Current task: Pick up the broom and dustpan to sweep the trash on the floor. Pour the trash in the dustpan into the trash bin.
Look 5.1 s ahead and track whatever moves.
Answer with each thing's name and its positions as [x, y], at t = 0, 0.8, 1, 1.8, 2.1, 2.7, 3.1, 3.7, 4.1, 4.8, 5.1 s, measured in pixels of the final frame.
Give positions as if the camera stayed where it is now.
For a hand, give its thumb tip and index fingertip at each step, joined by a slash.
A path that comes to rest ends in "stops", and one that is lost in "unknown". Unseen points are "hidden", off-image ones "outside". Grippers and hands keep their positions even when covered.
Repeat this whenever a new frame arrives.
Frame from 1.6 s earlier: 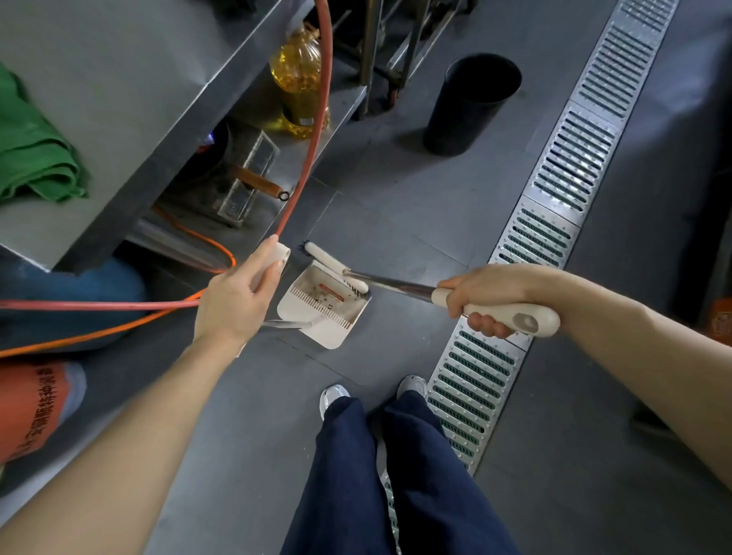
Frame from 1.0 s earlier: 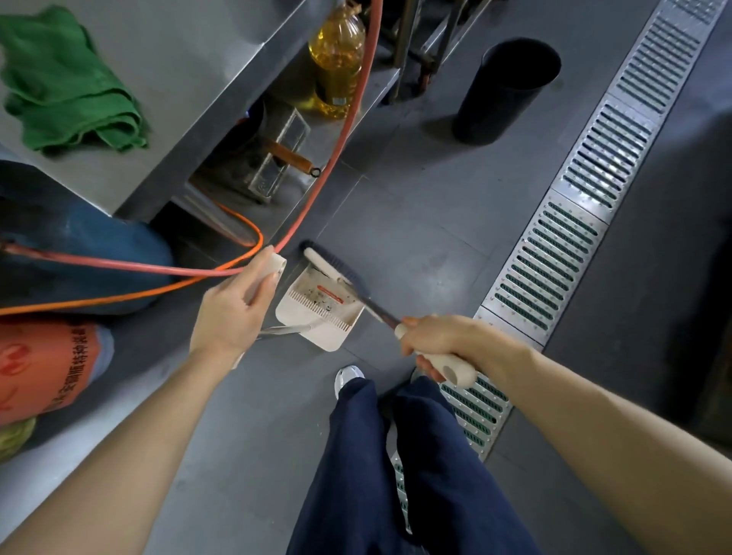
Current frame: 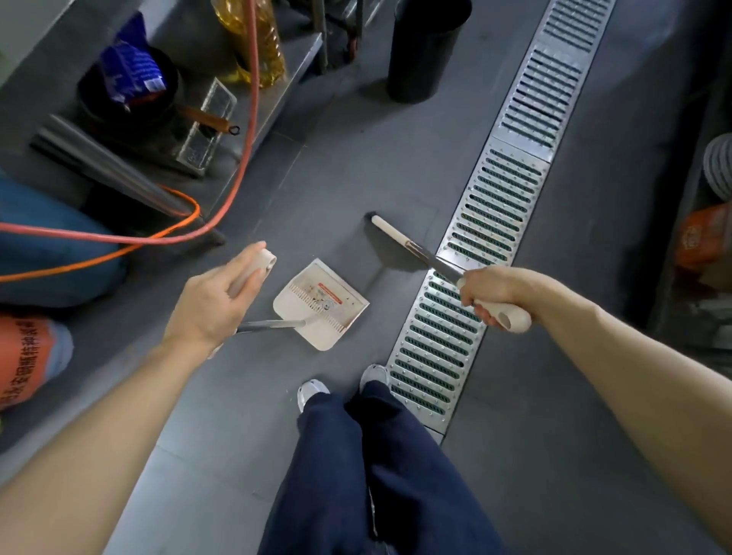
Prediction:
white broom with metal shaft: [436, 264] [317, 316] [281, 291] [263, 301] [378, 187] outside outside outside outside outside outside
white long-handled dustpan: [320, 304] [247, 348] [210, 360] [193, 320] [274, 201] outside outside outside outside outside outside
left hand: [263, 271]/[265, 242] [185, 329]/[183, 300] [123, 352]/[121, 322] [130, 278]/[128, 249] [210, 144]/[201, 104] outside outside outside outside outside outside
right hand: [468, 300]/[460, 300] [353, 350]/[345, 336] [315, 315]/[309, 314] [312, 329]/[314, 316] [410, 243]/[403, 226] outside outside outside outside outside outside

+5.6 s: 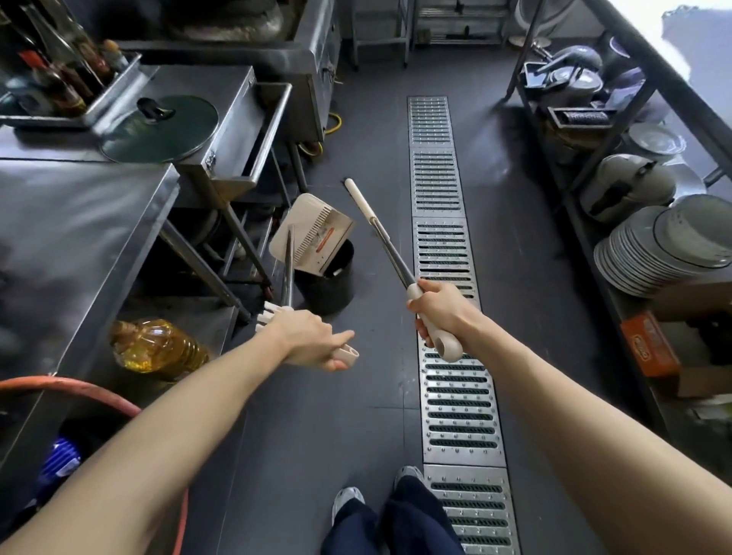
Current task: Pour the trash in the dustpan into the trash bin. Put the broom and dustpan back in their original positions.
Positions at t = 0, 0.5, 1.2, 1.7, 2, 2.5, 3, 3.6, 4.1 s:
white broom with metal shaft: [396, 261] [404, 272] [379, 259] [301, 328] [326, 489] hidden hidden hidden hidden
white long-handled dustpan: [311, 235] [320, 252] [281, 246] [236, 448] outside hidden hidden hidden hidden
left hand: [347, 360]/[354, 324] [383, 380]/[388, 339] [338, 366]/[344, 307] [133, 245]/[130, 161] outside/[45, 490] unknown
right hand: [415, 303]/[409, 287] [422, 307]/[416, 303] [395, 313]/[397, 297] [351, 164]/[309, 238] [213, 342]/[237, 352] unknown

